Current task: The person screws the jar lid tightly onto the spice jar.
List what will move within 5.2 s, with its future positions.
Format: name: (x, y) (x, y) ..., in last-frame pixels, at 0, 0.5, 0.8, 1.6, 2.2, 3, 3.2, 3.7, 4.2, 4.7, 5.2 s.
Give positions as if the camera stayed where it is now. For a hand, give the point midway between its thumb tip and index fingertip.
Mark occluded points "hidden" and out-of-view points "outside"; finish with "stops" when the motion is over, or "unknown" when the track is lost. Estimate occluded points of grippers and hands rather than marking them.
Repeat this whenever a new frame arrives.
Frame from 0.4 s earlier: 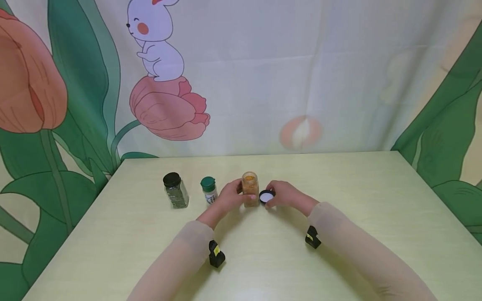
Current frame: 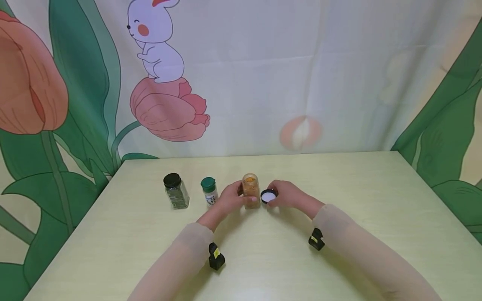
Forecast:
glass jar of orange spice: (252, 191) (253, 195) (254, 197) (259, 204) (264, 208) (273, 216) (275, 217) (277, 219) (284, 222) (283, 221) (278, 220)
black jar lid with white liner: (268, 196) (273, 195) (279, 197) (287, 201) (289, 200) (292, 200) (294, 202) (296, 203) (302, 204) (300, 202) (293, 200)
left hand: (246, 185) (247, 188) (249, 191) (253, 198) (260, 203) (266, 209) (267, 210) (270, 212) (276, 216) (276, 216) (271, 214)
right hand: (260, 193) (264, 192) (268, 194) (274, 198) (277, 196) (279, 196) (279, 198) (282, 199) (287, 201) (284, 199) (278, 197)

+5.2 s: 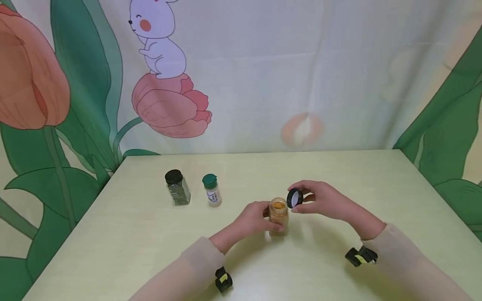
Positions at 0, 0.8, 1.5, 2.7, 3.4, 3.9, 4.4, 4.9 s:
black jar lid with white liner: (294, 198) (286, 196) (279, 199) (278, 203) stops
right hand: (279, 195) (273, 194) (268, 197) (267, 200) stops

